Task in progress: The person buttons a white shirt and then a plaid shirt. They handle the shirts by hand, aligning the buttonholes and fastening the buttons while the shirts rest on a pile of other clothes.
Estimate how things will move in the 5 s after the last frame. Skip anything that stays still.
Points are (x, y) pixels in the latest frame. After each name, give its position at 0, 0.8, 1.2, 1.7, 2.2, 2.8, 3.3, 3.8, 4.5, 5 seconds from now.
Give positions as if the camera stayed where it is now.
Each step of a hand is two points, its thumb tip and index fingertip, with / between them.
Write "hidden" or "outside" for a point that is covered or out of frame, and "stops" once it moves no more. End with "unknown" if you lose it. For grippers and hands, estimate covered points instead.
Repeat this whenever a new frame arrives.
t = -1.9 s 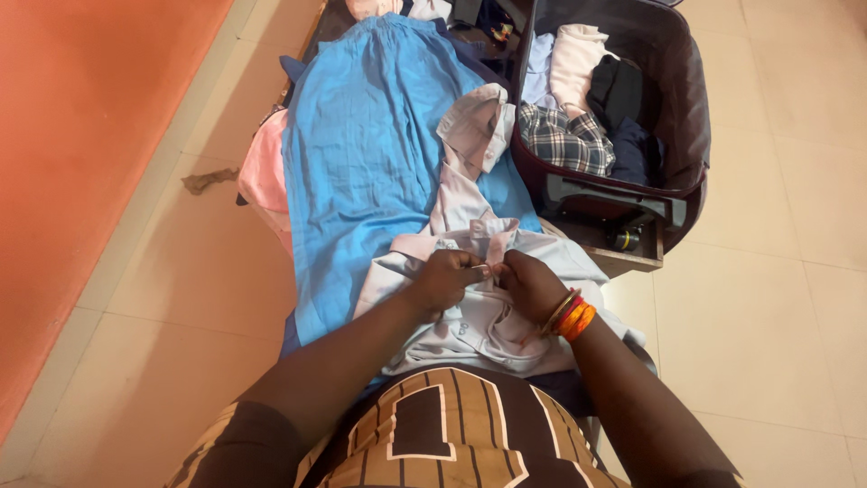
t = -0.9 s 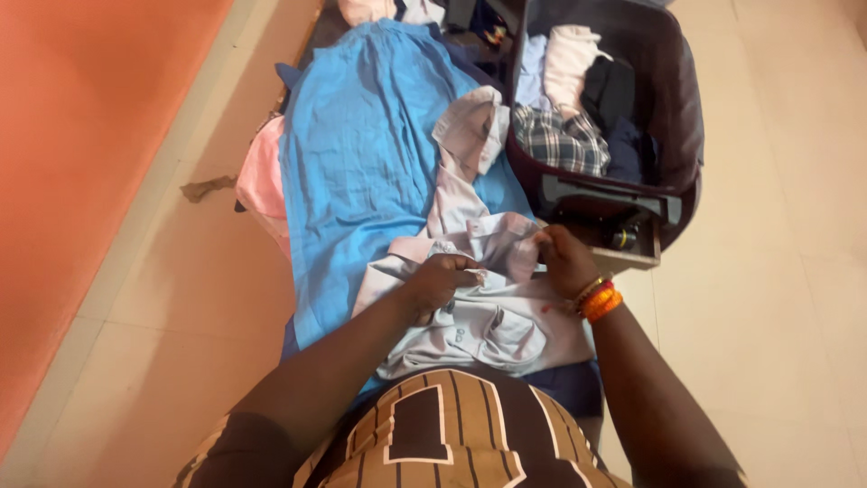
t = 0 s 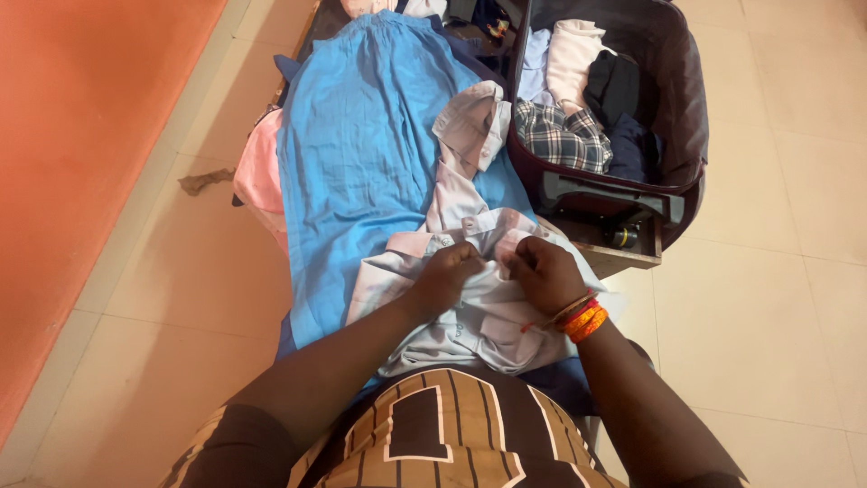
white button-up shirt: (474, 289) (473, 288) (472, 287) (472, 288) (474, 283) (462, 261) (478, 265) (464, 125) (441, 200) (420, 85)
left hand: (483, 267)/(479, 275) (483, 266)/(481, 266) (482, 262)/(483, 265) (482, 265)/(487, 266) (481, 254)/(478, 268) (494, 307)/(479, 285) (457, 245)/(458, 237) (93, 101)/(112, 94) (145, 144)/(143, 145) (117, 125)/(100, 116)
right hand: (507, 258)/(521, 262) (486, 271)/(494, 265) (492, 267)/(497, 267) (492, 264)/(491, 269) (549, 229)/(540, 233) (544, 232)/(539, 230) (624, 203)/(606, 208) (844, 179)/(824, 183) (799, 143)/(789, 150) unknown

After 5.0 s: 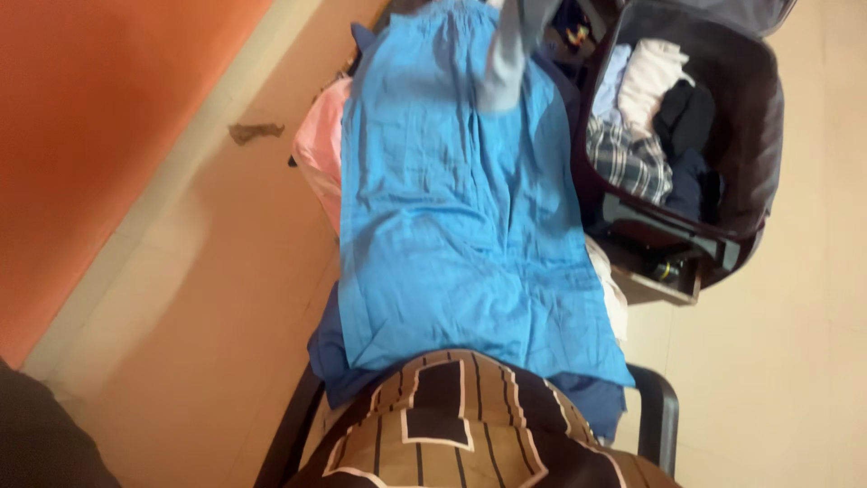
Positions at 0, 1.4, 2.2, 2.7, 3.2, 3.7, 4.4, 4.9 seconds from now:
white button-up shirt: (509, 54) (469, 190) (471, 214) (446, 207) (442, 222) stops
navy and white plaid shirt: (629, 163) (629, 163) (629, 163) (629, 163) (629, 163) (629, 163) (621, 150) (654, 164)
left hand: (206, 41)/(190, 28) (254, 283)/(255, 270) (426, 250)/(423, 206) (489, 270)/(478, 211) (498, 278)/(498, 256) (491, 296)/(495, 270) (490, 304)/(494, 277) (494, 307)/(493, 283)

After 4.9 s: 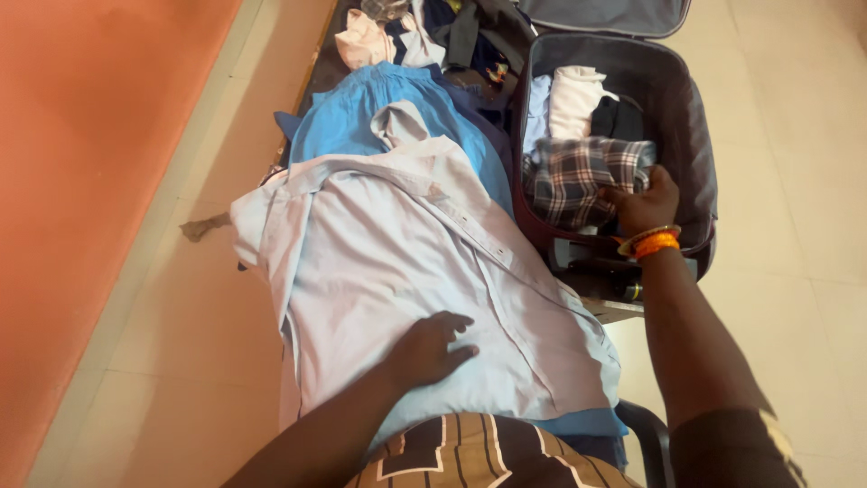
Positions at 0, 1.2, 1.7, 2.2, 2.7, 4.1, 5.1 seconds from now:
navy and white plaid shirt: (589, 179) (455, 318) (514, 306) (528, 310) (468, 307) (447, 288) (439, 318)
left hand: (474, 350)/(469, 322) (424, 250)/(475, 240) (462, 266)/(442, 227) (467, 277)/(464, 248) (358, 270)/(344, 243) (356, 282)/(342, 263) (354, 378)/(342, 369)
right hand: (601, 190)/(629, 184) (541, 273)/(499, 267) (555, 265)/(541, 266) (576, 263)/(554, 253) (663, 258)/(610, 227) (590, 240)/(604, 235) (573, 310)/(577, 304)

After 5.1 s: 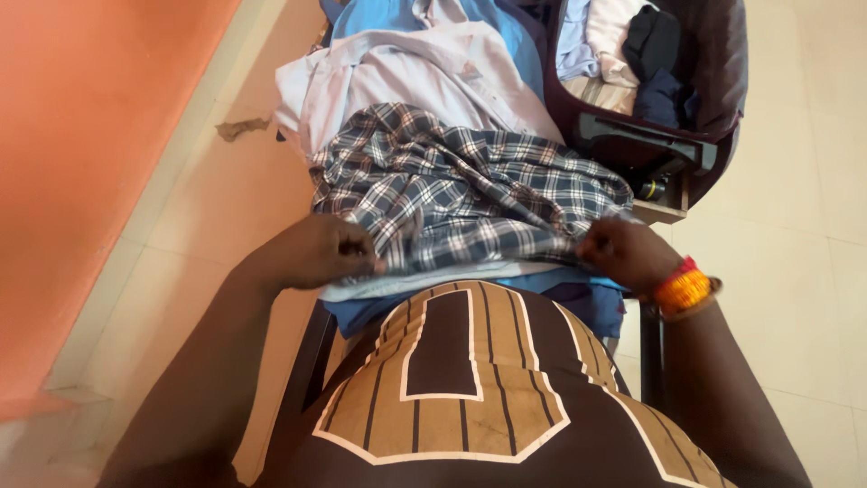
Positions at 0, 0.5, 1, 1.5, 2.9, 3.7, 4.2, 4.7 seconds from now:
left hand: (375, 266)/(363, 262) (444, 235)/(426, 196) (404, 178)/(415, 170) (494, 243)/(480, 244) (486, 200)/(497, 200) (491, 212)/(488, 200) (503, 223)/(497, 202) (507, 228)/(499, 197)
right hand: (584, 251)/(588, 248) (583, 233)/(601, 200) (586, 190)/(599, 171) (520, 206)/(502, 203) (530, 214)/(539, 193) (507, 221)/(511, 201) (589, 167)/(590, 161) (565, 187)/(577, 168)

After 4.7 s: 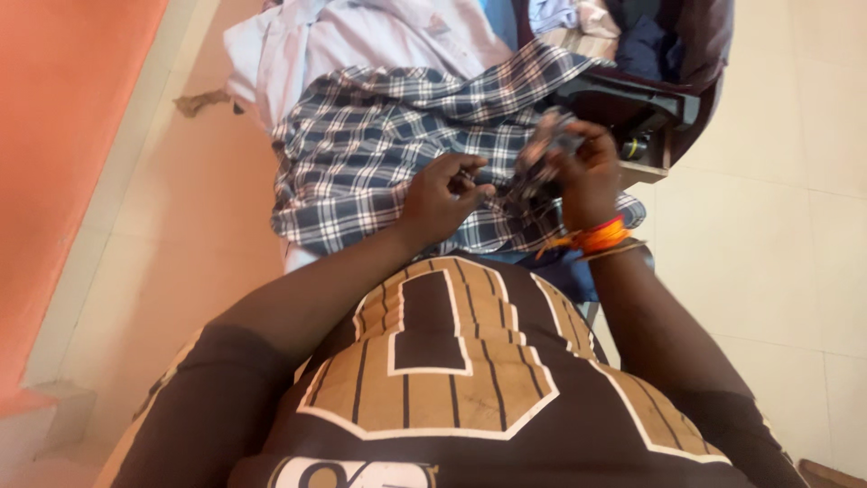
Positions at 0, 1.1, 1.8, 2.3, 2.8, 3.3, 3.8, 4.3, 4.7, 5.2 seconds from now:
left hand: (493, 195)/(483, 163) (477, 201)/(474, 189) (463, 191)/(468, 174) (497, 224)/(481, 197) (493, 217)/(479, 211) (482, 213)/(481, 206) (491, 203)/(479, 197) (479, 199)/(484, 204) (482, 204)/(477, 204) (484, 206)/(477, 207)
right hand: (553, 149)/(565, 128) (485, 205)/(489, 191) (494, 209)/(479, 204) (561, 165)/(567, 145) (512, 202)/(514, 163) (521, 192)/(540, 161) (488, 213)/(492, 192) (489, 204)/(497, 195) (485, 208)/(494, 204) (483, 209)/(491, 203)

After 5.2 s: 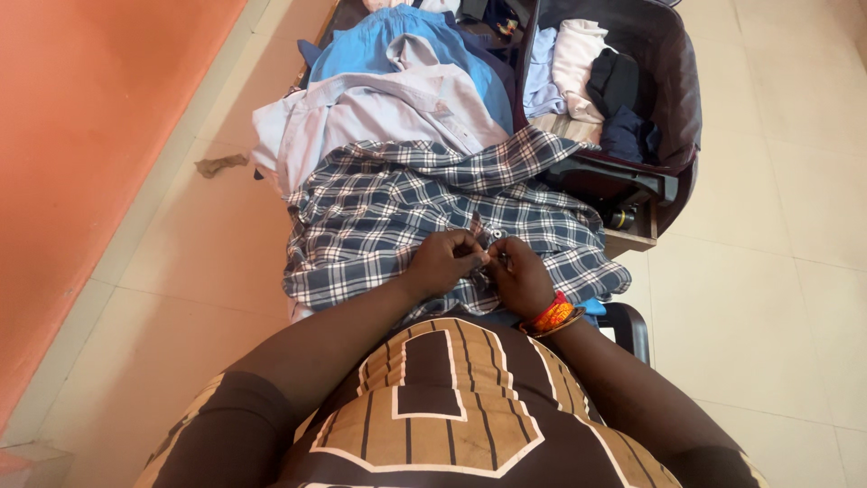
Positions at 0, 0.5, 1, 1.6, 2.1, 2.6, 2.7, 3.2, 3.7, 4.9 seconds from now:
navy and white plaid shirt: (450, 217) (448, 216) (450, 216) (455, 210) (454, 215) (455, 215) (455, 215) (440, 224) (442, 234) (446, 235)
left hand: (484, 257)/(478, 258) (481, 249)/(478, 252) (480, 241)/(478, 246) (485, 241)/(482, 248) (485, 246)/(486, 250) (486, 243)/(482, 253) (478, 239)/(478, 250) (497, 312)/(494, 311) (457, 212)/(458, 218) (482, 269)/(485, 217)
right hand: (484, 259)/(491, 255) (484, 256)/(481, 256) (488, 255)/(487, 253) (493, 259)/(496, 252) (493, 258)/(498, 252) (497, 257)/(502, 252) (498, 258)/(504, 253) (540, 206)/(543, 202) (518, 170)/(517, 184) (519, 246)/(509, 230)

